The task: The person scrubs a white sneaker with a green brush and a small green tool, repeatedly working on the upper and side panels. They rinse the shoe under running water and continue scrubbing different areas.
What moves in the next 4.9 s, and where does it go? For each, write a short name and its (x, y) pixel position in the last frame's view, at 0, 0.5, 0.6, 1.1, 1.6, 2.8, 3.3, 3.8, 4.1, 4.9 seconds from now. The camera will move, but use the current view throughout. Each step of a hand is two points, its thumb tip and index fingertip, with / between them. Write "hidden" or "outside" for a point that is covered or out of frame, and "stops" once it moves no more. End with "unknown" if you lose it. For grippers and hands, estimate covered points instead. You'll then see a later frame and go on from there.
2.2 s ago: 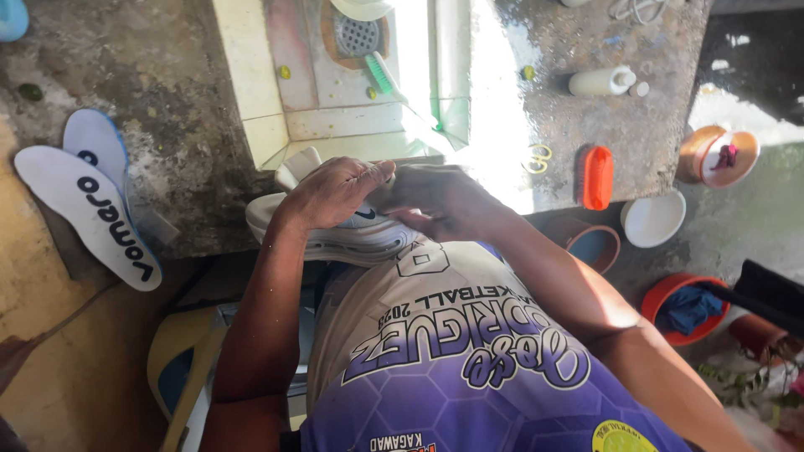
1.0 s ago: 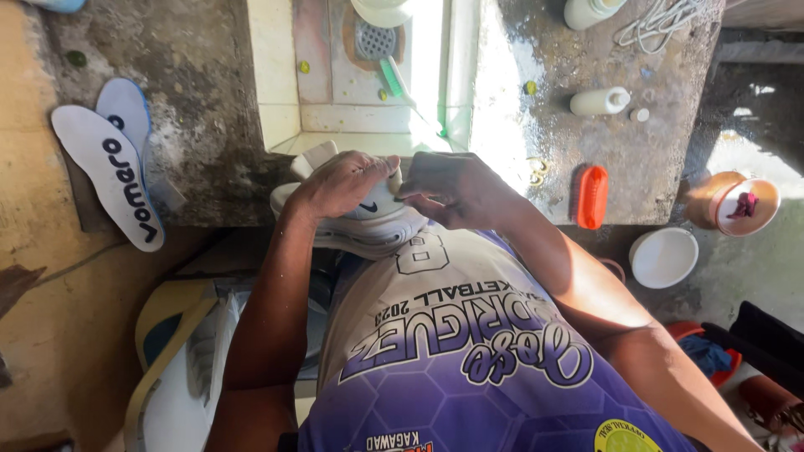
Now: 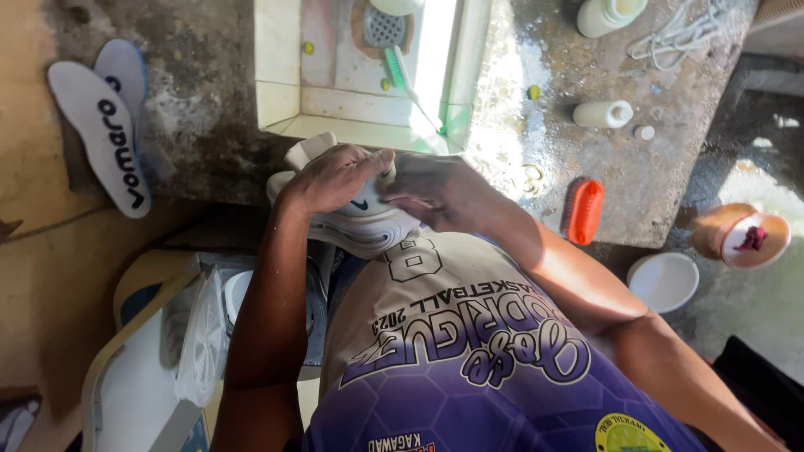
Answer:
left hand: (387, 152)/(362, 190) (399, 152)/(375, 193) (404, 156)/(380, 191) (404, 146)/(359, 183) (406, 143)/(387, 179) (400, 162)/(388, 176) (405, 154)/(366, 185) (402, 149)/(382, 179) (398, 147)/(376, 182) (406, 158)/(371, 191)
right hand: (399, 206)/(384, 194) (401, 211)/(389, 198) (401, 209)/(389, 196) (416, 200)/(399, 188) (414, 206)/(401, 194) (412, 208)/(397, 198) (419, 203)/(401, 191) (412, 210)/(396, 201) stops

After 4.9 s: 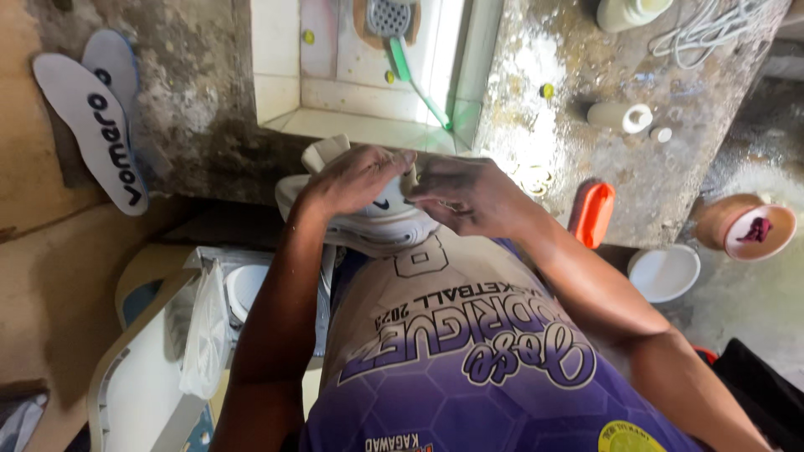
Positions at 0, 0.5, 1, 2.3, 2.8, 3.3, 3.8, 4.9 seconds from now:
left hand: (408, 154)/(373, 188) (408, 146)/(401, 177) (403, 155)/(396, 185) (405, 148)/(379, 181) (406, 144)/(368, 185) (409, 142)/(365, 182) (405, 143)/(376, 183) (397, 151)/(350, 176)
right hand: (415, 206)/(400, 196) (415, 205)/(400, 193) (413, 206)/(398, 194) (417, 198)/(406, 188) (419, 201)/(405, 189) (418, 203)/(406, 190) (427, 200)/(410, 188) (464, 168)/(463, 155)

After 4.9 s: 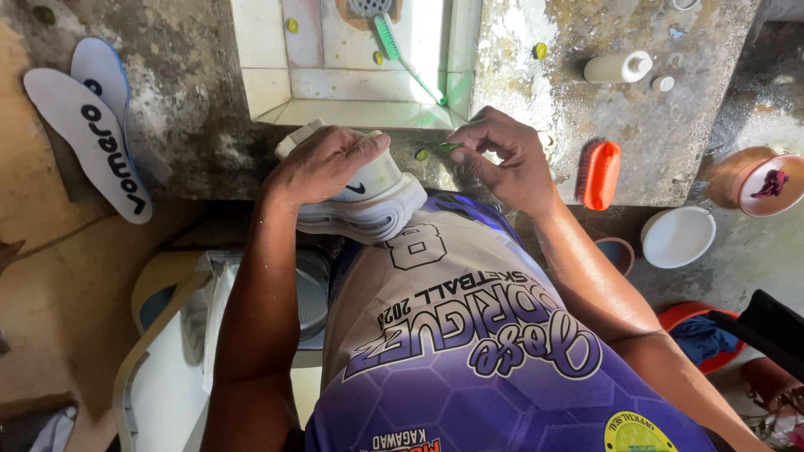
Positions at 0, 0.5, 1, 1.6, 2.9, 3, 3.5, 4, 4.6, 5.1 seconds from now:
white sneaker: (356, 186) (344, 185) (334, 189) (324, 196) (345, 191) (347, 187) (350, 192) (348, 191) (355, 185) (350, 192)
small green citrus piece: (447, 148) (440, 153) (436, 151) (436, 156) hidden hidden hidden (385, 187) (387, 185) (382, 179)
left hand: (384, 140)/(338, 169) (354, 192)/(361, 173) (335, 200)/(344, 181) (339, 167)/(352, 172) (372, 133)/(375, 163) (377, 128)/(361, 174) (380, 134)/(364, 181) (378, 131)/(350, 180) (383, 128)/(356, 174) (382, 133)/(352, 182)
right hand: (455, 155)/(453, 141) (446, 162)/(443, 148) (443, 159)/(439, 148) (443, 164)/(440, 151) (378, 196)/(365, 185) (383, 199)/(368, 185) (387, 196)/(374, 184) (389, 193)/(376, 179) (398, 197)/(383, 185) (393, 193)/(381, 182)

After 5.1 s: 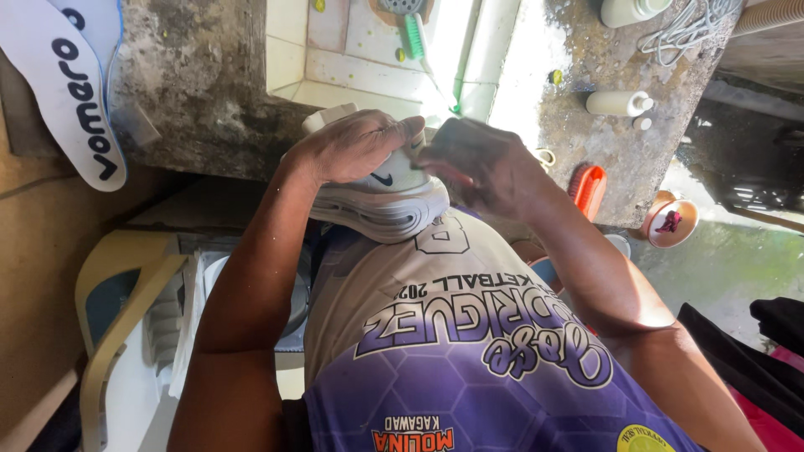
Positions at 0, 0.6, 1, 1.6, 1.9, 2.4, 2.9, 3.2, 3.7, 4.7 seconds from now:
small green citrus piece: (417, 164) hidden hidden hidden hidden hidden hidden hidden hidden (468, 129)
left hand: (419, 119)/(371, 166) (422, 123)/(391, 164) (418, 122)/(380, 168) (415, 121)/(380, 165) (417, 122)/(377, 164) (412, 115)/(380, 160) (413, 125)/(386, 161) (404, 129)/(397, 154) (421, 119)/(401, 169) (412, 197)/(402, 174)
right hand: (426, 179)/(417, 166) (426, 181)/(415, 169) (451, 182)/(414, 162) (425, 184)/(415, 166) (426, 189)/(414, 172) (425, 180)/(415, 168) (428, 182)/(418, 167) (422, 181)/(414, 171) (421, 186)/(411, 175) (477, 137)/(476, 129)

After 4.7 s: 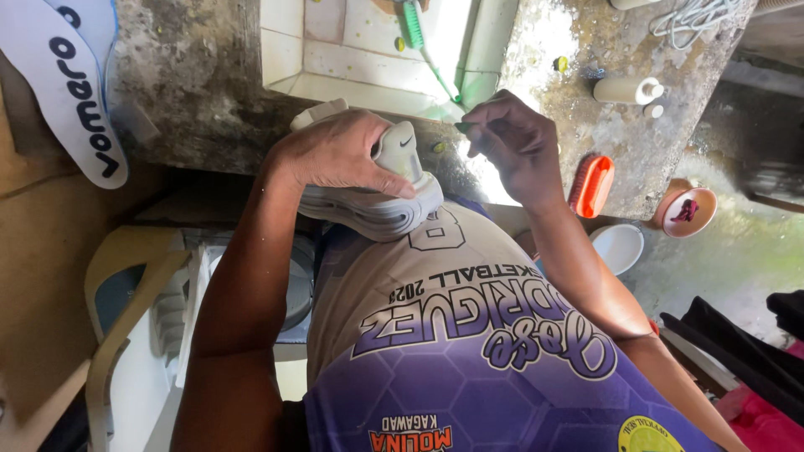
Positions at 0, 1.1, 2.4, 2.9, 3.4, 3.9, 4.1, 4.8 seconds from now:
white sneaker: (371, 175) (344, 167) (342, 122) (366, 164) (369, 168) (370, 163) (368, 162) (374, 170)
small green citrus piece: (464, 127) (479, 133) (480, 128) (415, 173) hidden hidden hidden hidden
left hand: (408, 197)/(399, 174) (395, 127)/(340, 151) (380, 112)/(351, 123) (414, 124)/(415, 128) (428, 123)/(384, 160) (428, 118)/(380, 155) (430, 119)/(385, 159) (437, 123)/(380, 160)
right hand: (473, 134)/(472, 126) (485, 138)/(484, 133) (488, 136)/(486, 128) (425, 180)/(422, 165) (418, 180)/(409, 161) (422, 181)/(416, 163) (428, 184)/(416, 168) (430, 181)/(423, 163)

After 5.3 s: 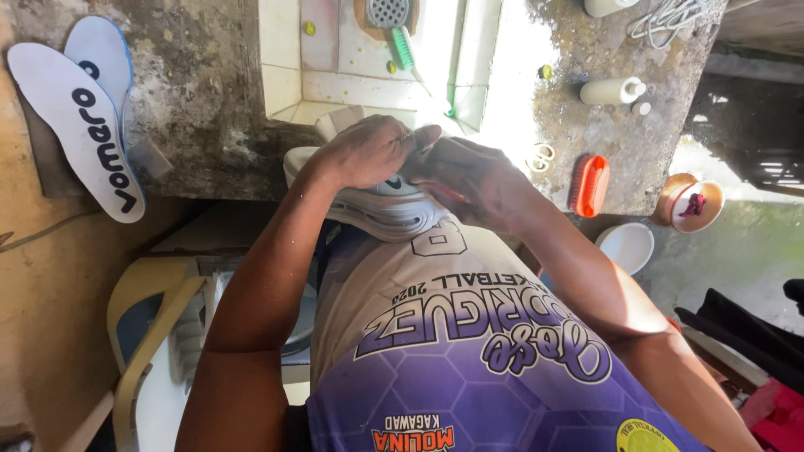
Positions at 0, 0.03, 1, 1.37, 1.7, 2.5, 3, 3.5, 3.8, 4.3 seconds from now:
left hand: (434, 134)/(381, 172) (435, 134)/(381, 173) (435, 137)/(384, 177) (433, 134)/(388, 178) (433, 133)/(396, 177) (431, 138)/(380, 175) (433, 132)/(379, 175) (430, 129)/(396, 178) stops

